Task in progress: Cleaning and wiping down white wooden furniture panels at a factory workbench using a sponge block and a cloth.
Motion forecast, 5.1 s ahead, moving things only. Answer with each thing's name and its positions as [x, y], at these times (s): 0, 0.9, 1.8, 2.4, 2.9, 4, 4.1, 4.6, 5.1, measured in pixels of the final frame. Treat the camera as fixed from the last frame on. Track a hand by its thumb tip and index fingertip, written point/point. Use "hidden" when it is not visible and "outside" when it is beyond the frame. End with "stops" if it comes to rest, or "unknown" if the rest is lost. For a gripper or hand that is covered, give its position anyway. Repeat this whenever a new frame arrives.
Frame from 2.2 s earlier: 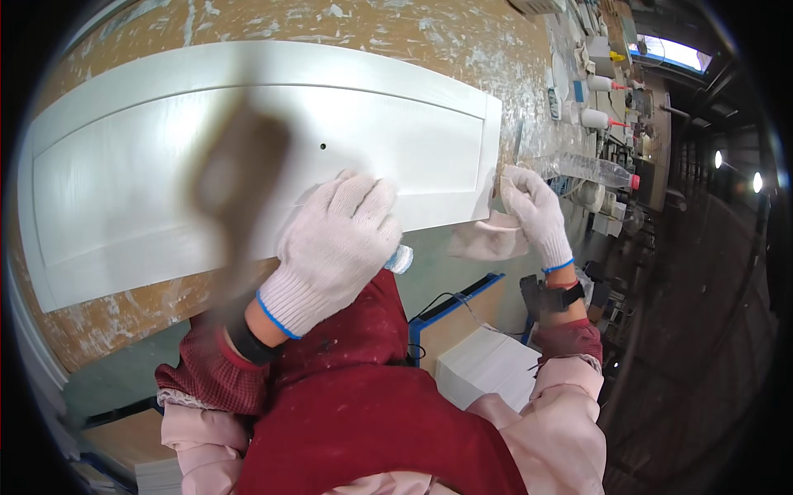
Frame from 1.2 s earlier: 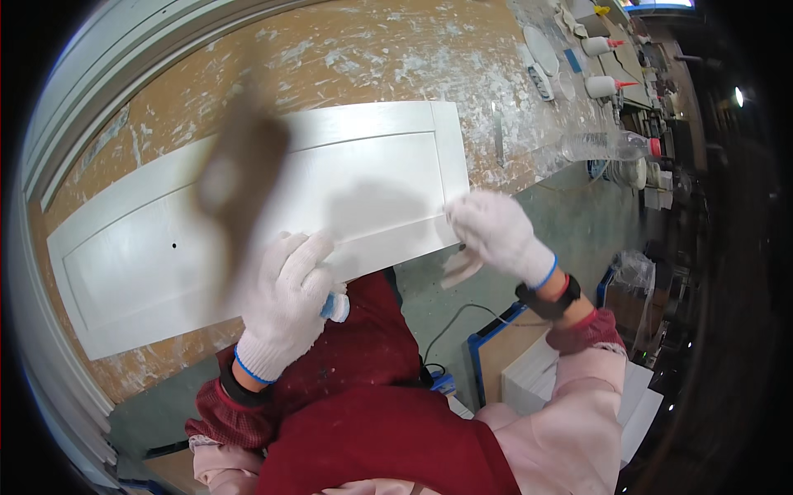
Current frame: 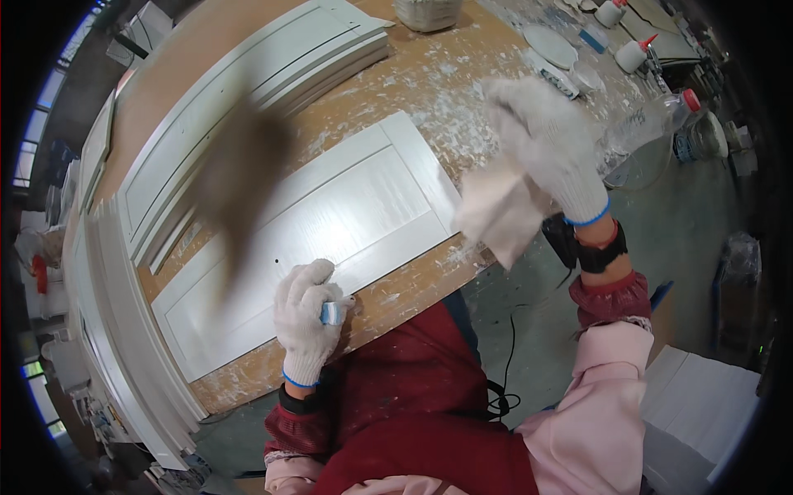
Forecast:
cream wiping cloth: [502, 208] [461, 105] stops
small blue and white sponge block: [331, 313] [336, 324] [357, 337] [356, 350] stops
small metal scraper blade: [530, 158] [543, 165] [537, 233] [440, 221] [425, 235] [428, 230] [422, 232] [446, 241] [421, 235]
left hand: [343, 297]/[329, 294] [342, 304]/[335, 286] [351, 321]/[344, 307] [355, 334]/[346, 320] [354, 328]/[342, 318] [359, 335]/[346, 326] stops
right hand: [495, 113]/[491, 90] [531, 173]/[546, 149] [544, 242]/[537, 226] [477, 214]/[458, 214] [448, 214]/[450, 211] [439, 209]/[438, 207] [432, 208]/[434, 206] [457, 213]/[452, 214] [432, 210]/[435, 206]

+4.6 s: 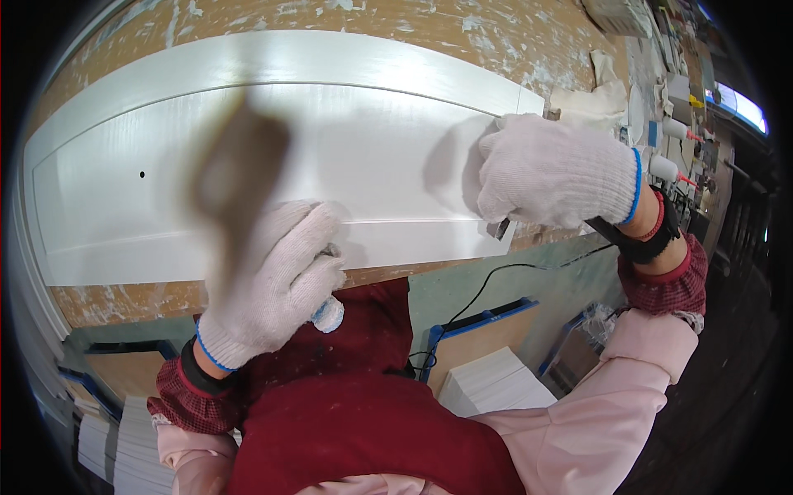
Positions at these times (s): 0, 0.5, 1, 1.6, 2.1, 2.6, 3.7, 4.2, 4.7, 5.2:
small blue and white sponge block: [326, 313] [322, 312] [324, 313] [315, 323] [308, 335] [310, 338] [320, 296] [318, 293] [319, 293] [315, 317]
small metal scraper blade: [502, 226] [490, 208] [494, 206] [505, 232] [508, 224] [512, 218] [510, 234] [488, 255] [497, 237] [566, 179]
left hand: [328, 287]/[322, 272] [333, 286]/[318, 274] [335, 291]/[315, 276] [321, 299]/[318, 277] [308, 307]/[299, 281] [302, 308]/[302, 285] [313, 269]/[317, 257] [313, 260]/[319, 249] [315, 260]/[322, 249] [343, 291]/[345, 273]
right hand: [512, 196]/[507, 193] [499, 178]/[507, 179] [512, 189]/[517, 186] [531, 207]/[510, 202] [536, 225]/[526, 220] [534, 240]/[516, 215] [516, 250]/[517, 222] [491, 279]/[483, 255] [505, 255]/[507, 233] [561, 193]/[578, 174]

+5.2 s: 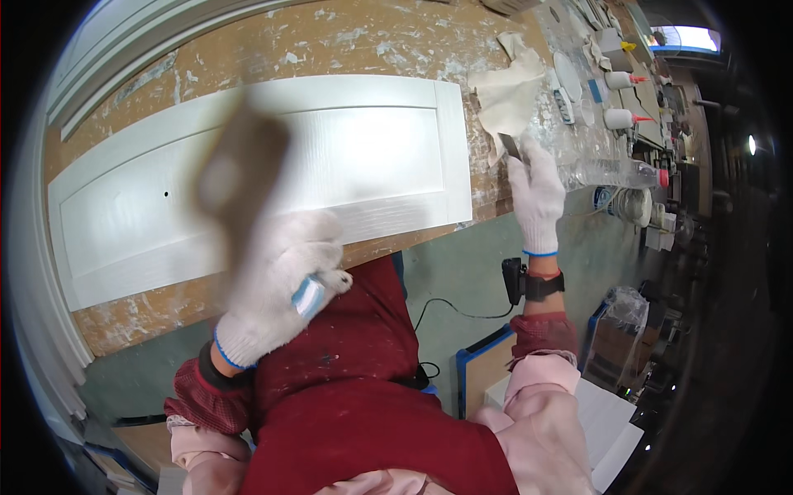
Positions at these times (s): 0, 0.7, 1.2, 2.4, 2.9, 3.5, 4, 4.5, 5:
cream wiping cloth: [508, 93] [508, 93] [508, 75] [490, 86] [483, 88] [526, 73] stops
small blue and white sponge block: [310, 295] [346, 275] [352, 235] [352, 225] [349, 223] [343, 224] [358, 259] [480, 197] [465, 176]
left hand: [331, 272]/[326, 247] [343, 258]/[354, 232] [341, 217]/[355, 190] [340, 214]/[360, 185] [340, 207]/[354, 184] [341, 206]/[353, 184] [397, 270]/[380, 197] [350, 271]/[343, 215] [289, 254]/[265, 200]
right hand: [512, 161]/[520, 140] [485, 170]/[498, 147] [506, 102]/[501, 93] [450, 119]/[448, 105] [446, 131]/[440, 124] [509, 128]/[518, 108] [371, 282]/[388, 224] [483, 204]/[485, 178] [459, 181]/[462, 157]

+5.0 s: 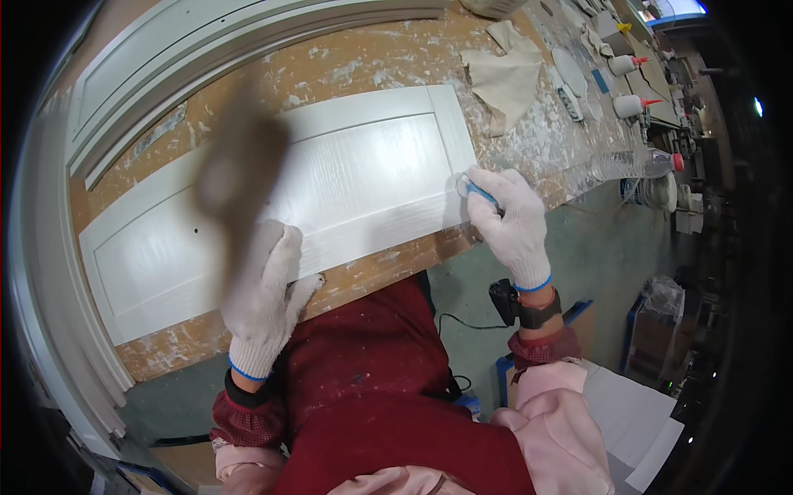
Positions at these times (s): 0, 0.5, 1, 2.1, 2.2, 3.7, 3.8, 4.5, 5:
white wooden panel with two holes: [229, 217] [229, 217] [229, 217] [272, 248] [257, 257] [345, 264] [356, 280] [219, 328] [231, 327]
small blue and white sponge block: [476, 192] [471, 190] [496, 188] [540, 236] [532, 227] [556, 172] [558, 180] [497, 80] [250, 360]
left hand: [316, 282]/[289, 235] [318, 280]/[287, 234] [317, 280]/[290, 233] [173, 337]/[153, 331] [160, 350]/[144, 346] [182, 411]/[182, 388] [189, 427]/[183, 400] [198, 412]/[185, 361] [238, 380]/[223, 358]
right hand: [471, 198]/[471, 173] [467, 195]/[464, 173] [495, 193]/[491, 172] [545, 238]/[534, 217] [539, 233]/[529, 212] [555, 177]/[549, 161] [552, 185]/[546, 169] [489, 87]/[486, 66] [256, 367]/[231, 345]

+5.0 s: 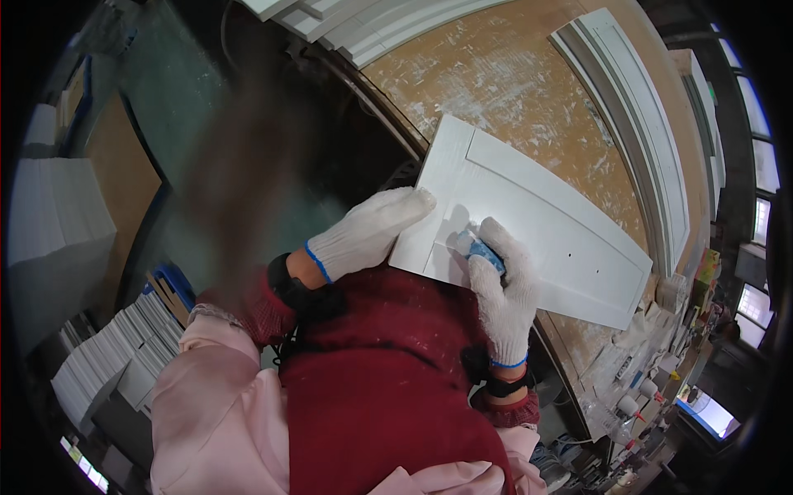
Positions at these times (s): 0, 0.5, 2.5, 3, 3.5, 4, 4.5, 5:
white wooden panel with two holes: [582, 262] [582, 258] [583, 265] [586, 265] [588, 263] [567, 258] [576, 263] [572, 257]
small blue and white sponge block: [481, 252] [466, 239] [467, 244] [461, 252] [511, 254] [454, 249] [358, 180] [357, 164]
left hand: [416, 231]/[435, 209] [432, 205]/[447, 214] [436, 196]/[448, 212] [433, 196]/[446, 211] [423, 191]/[435, 189] [440, 267]/[455, 247] [363, 206]/[389, 199] [389, 174]/[382, 181]
right hand: [476, 261]/[485, 228] [457, 244]/[469, 216] [457, 243]/[460, 225] [454, 253]/[452, 233] [506, 262]/[509, 236] [456, 263]/[498, 226] [626, 318]/[648, 303] [636, 320]/[642, 312]

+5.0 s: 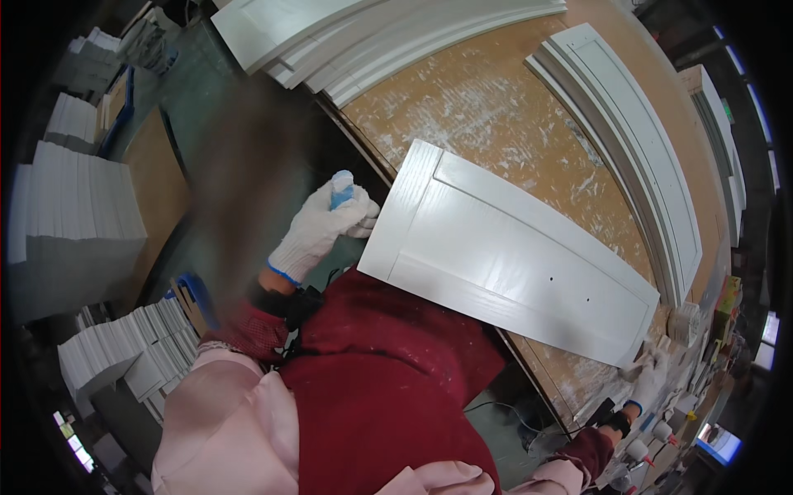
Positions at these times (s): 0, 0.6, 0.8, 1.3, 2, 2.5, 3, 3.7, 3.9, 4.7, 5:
white wooden panel with two holes: [570, 290] [585, 287] [586, 286] [582, 290] [574, 289] [569, 289] [572, 295] outside outside outside outside
cream wiping cloth: [652, 359] [508, 231] [511, 227] [518, 242] [615, 266] [645, 372] [645, 372] [645, 372] [645, 372] [645, 372] hidden
small blue and white sponge block: [341, 191] [384, 205] [389, 205] [397, 208] [380, 198] [368, 202] [362, 220] [221, 98] [225, 67] [536, 58] [564, 42]
left hand: [367, 200]/[364, 207] [392, 220]/[390, 210] [398, 217]/[396, 204] [405, 224]/[401, 204] [391, 213]/[389, 205] [388, 224]/[408, 210] [372, 245]/[390, 221] [254, 94]/[257, 70] [246, 62]/[245, 53] [552, 66]/[531, 67] [567, 52]/[552, 49]
right hand: [646, 358]/[654, 349] [411, 244]/[412, 226] [419, 208]/[422, 195] [423, 220]/[426, 209] [647, 275]/[646, 264] [642, 401]/[653, 401] [492, 322]/[466, 307] [461, 31]/[442, 34] outside [672, 285]/[676, 287] [681, 293]/[689, 304]

